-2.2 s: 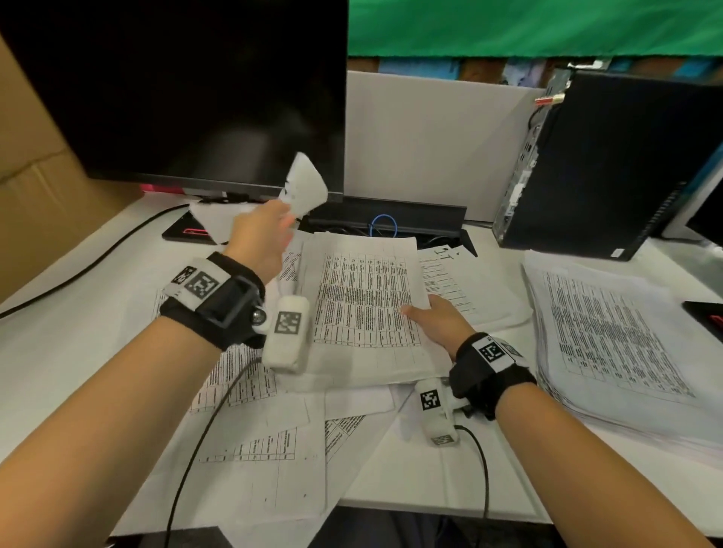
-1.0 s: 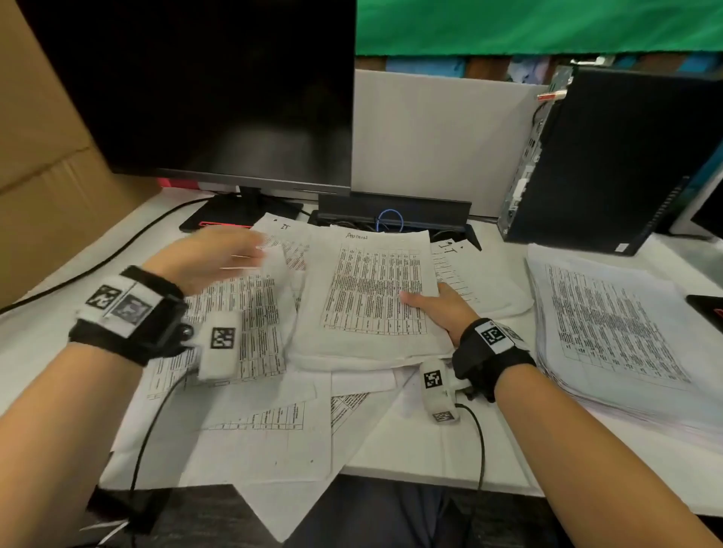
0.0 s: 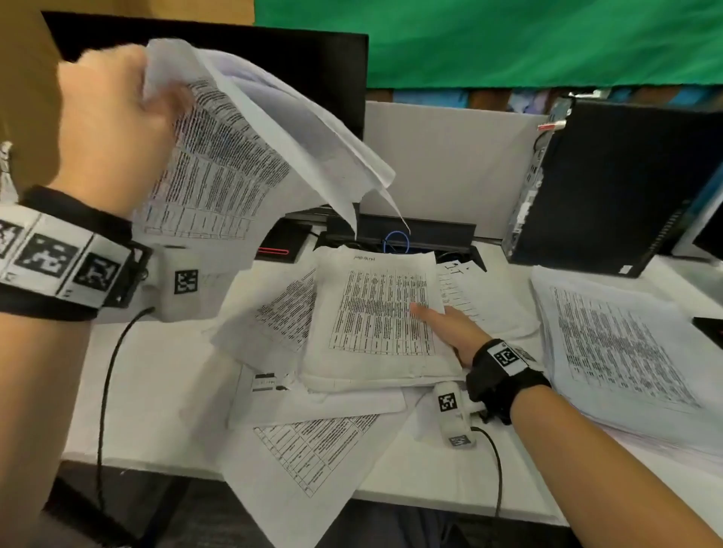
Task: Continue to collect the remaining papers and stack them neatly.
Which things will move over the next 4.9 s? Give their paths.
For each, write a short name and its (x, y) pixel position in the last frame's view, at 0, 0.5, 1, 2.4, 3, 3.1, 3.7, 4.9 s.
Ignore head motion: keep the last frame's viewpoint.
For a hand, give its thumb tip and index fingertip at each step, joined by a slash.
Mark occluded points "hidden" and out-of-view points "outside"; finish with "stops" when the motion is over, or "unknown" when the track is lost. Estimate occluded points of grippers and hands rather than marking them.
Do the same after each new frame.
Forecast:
stack of printed papers: (378, 319) (383, 341) (389, 369) (389, 369) (389, 369) (389, 369) (389, 369) (462, 185)
small bunch of printed sheets: (243, 158) (364, 245) (389, 179) (409, 221) (410, 229) (405, 243) (330, 298) hidden
printed sheet marked IT: hidden (473, 186) (525, 56) (501, 8) (565, 161) (574, 177) (408, 283) hidden
left hand: (176, 84)/(169, 111) (314, 221)/(318, 225) (337, 178)/(325, 139) (355, 210)/(348, 188) (343, 219)/(354, 227) (346, 244)/(353, 254) (318, 277)/(314, 294) (381, 117)/(373, 89)
right hand: (405, 303)/(414, 307) (417, 235)/(409, 235) (439, 187)/(447, 178) (554, 82)/(523, 90) (548, 202)/(540, 206) (555, 221)/(549, 228) (441, 266)/(446, 266) (467, 157)/(477, 142)

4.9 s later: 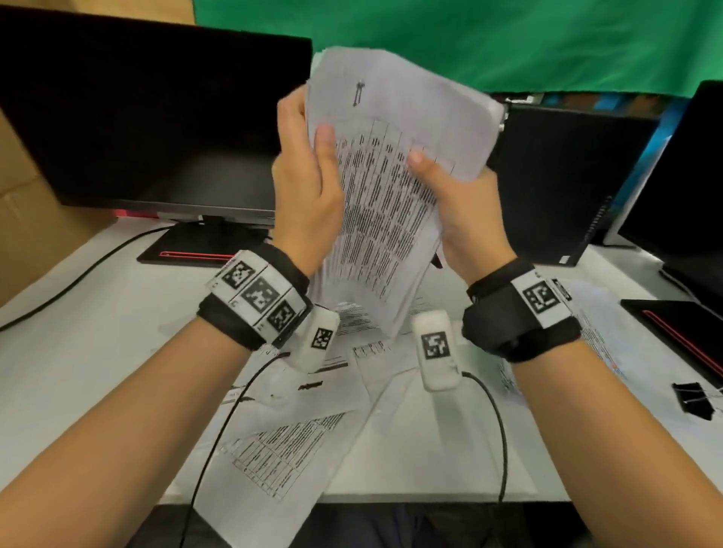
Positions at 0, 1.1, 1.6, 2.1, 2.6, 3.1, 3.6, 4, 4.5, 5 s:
stack of printed papers: (384, 192) (347, 305) (383, 202) (408, 200) (400, 249) (398, 251) (395, 265) (410, 238) (399, 243) (537, 272)
left hand: (320, 123)/(310, 94) (294, 300)/(290, 315) (322, 253)/(317, 216) (381, 152)/(341, 95) (345, 160)/(341, 115) (322, 141)/(331, 119) (352, 168)/(364, 161) (383, 176)/(375, 128) (372, 306)/(367, 295) (404, 327)/(394, 303)
right hand: (409, 161)/(419, 146) (389, 328)/(388, 332) (424, 271)/(431, 241) (443, 179)/(447, 156) (490, 161)/(490, 117) (510, 147)/(504, 117) (441, 196)/(435, 185) (445, 189)/(449, 173) (428, 317)/(425, 305) (604, 304)/(595, 309)

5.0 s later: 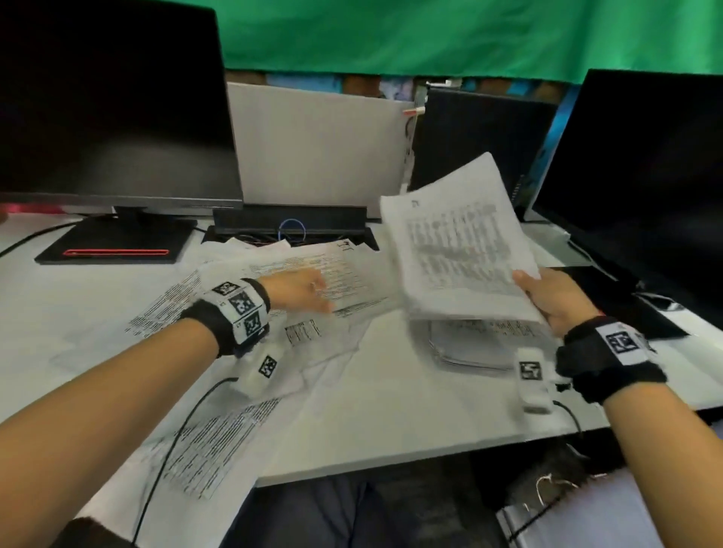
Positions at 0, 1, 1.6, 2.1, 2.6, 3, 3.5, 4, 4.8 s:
stack of printed papers: (458, 246) (468, 302) stops
bundle of loose printed papers: (260, 350) (321, 302) (254, 294) (232, 309) (247, 318) (252, 333) (148, 253) (232, 309) (250, 328)
left hand: (336, 308)/(327, 286) (350, 309)/(343, 315) (123, 309)/(117, 328) (158, 320)/(151, 334) (164, 334)/(166, 332) (207, 330)/(210, 306) (102, 271)/(128, 271) (166, 287)/(168, 292) (185, 302)/(191, 307)
right hand: (513, 271)/(507, 276) (333, 285)/(329, 301) (299, 290)/(300, 281) (261, 297)/(258, 281) (287, 279)/(292, 267) (284, 296)/(298, 286) (299, 304)/(314, 311) (301, 308)/(305, 299) (324, 313)/(319, 316)

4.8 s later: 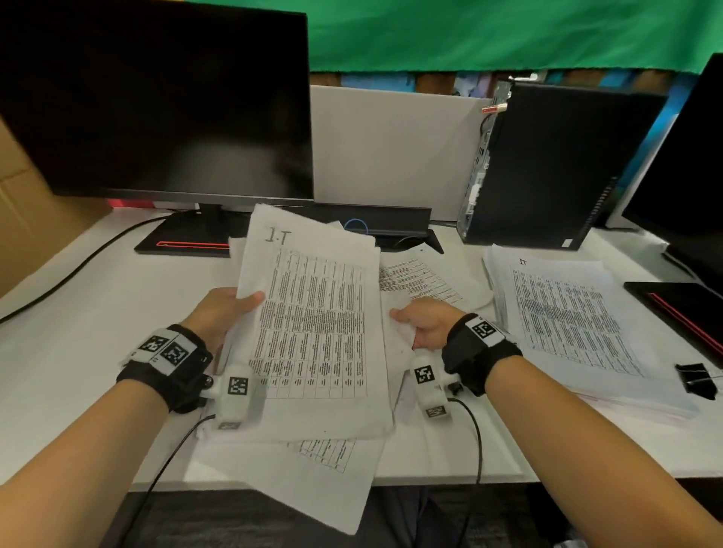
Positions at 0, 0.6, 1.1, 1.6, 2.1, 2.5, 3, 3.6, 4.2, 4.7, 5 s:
bundle of loose printed papers: (316, 325) (337, 332) (289, 292) (242, 253) (297, 320) (317, 330) (352, 347) (378, 309) (415, 340) (387, 315) (381, 311)
few loose printed sheets: (427, 279) (410, 287) (398, 293) (400, 261) (400, 322) (413, 311) (404, 211) hidden hidden hidden hidden
left hand: (263, 297)/(268, 302) (284, 285)/(293, 289) unknown
right hand: (391, 317)/(384, 319) (389, 263)/(385, 273) (457, 276)/(468, 278) (438, 228)/(437, 220) (426, 313)/(481, 276) (416, 311)/(424, 290) (445, 234)/(442, 219) (420, 320)/(413, 302) unknown

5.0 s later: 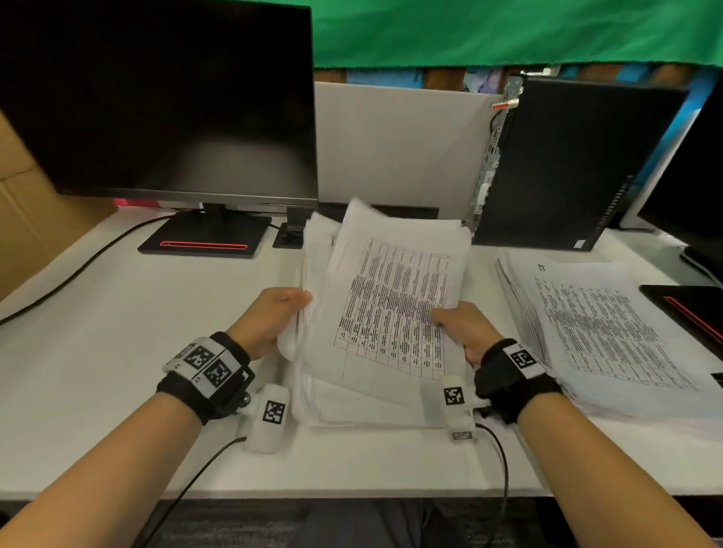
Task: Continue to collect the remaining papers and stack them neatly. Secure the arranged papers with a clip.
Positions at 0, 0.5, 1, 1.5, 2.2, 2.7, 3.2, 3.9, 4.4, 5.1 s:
bundle of loose printed papers: (386, 314) (379, 311) (394, 276) (404, 214) (394, 218) (406, 249) (390, 304) (383, 304) stops
left hand: (309, 294)/(322, 304) (326, 315)/(312, 308) (329, 281)/(335, 253) (347, 178)/(336, 151) (340, 254)/(341, 240) (325, 268)/(335, 276) (329, 313)/(331, 326) (328, 317)/(327, 328) (324, 319)/(335, 326) (319, 294)/(341, 312)
right hand: (433, 322)/(423, 316) (424, 292)/(420, 287) (446, 261)/(438, 246) (475, 182)/(478, 153) (438, 274)/(436, 259) (445, 286)/(447, 277) (449, 321)/(452, 327) (492, 277)/(486, 283) (451, 285)/(448, 283) (447, 336)/(455, 323)

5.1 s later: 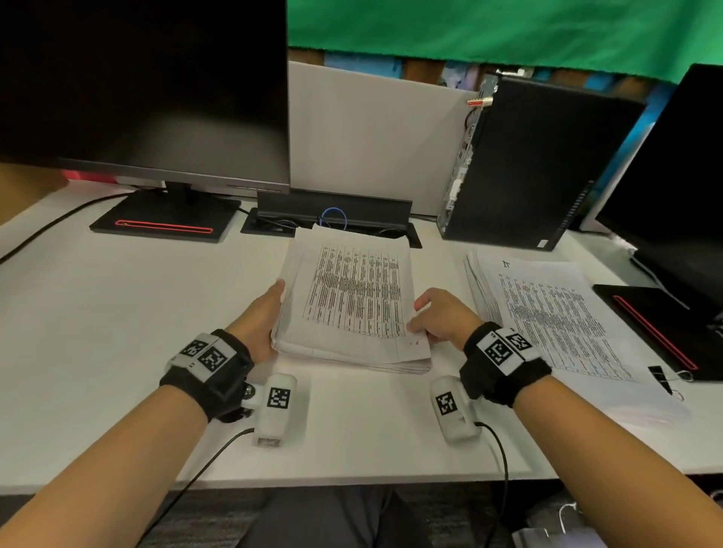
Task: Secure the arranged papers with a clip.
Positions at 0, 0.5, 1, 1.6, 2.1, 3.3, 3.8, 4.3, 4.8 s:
bundle of loose printed papers: (350, 299) (385, 248) (419, 234) (554, 297) (506, 321) (395, 224) (402, 227) (413, 238) (439, 177)
left hand: (286, 282)/(308, 301) (318, 283)/(327, 259) (374, 297)/(376, 268) (508, 300)/(505, 296) (466, 309)/(439, 288) (343, 194)/(324, 162) (338, 140)/(326, 131) (373, 209)/(376, 167) (395, 124)/(390, 95)
right hand: (412, 327)/(421, 315) (414, 279)/(407, 271) (424, 302)/(427, 271) (601, 305)/(604, 307) (564, 337)/(569, 320) (462, 210)/(470, 184) (499, 191)/(470, 183) (482, 197)/(518, 161) (499, 108)/(508, 103)

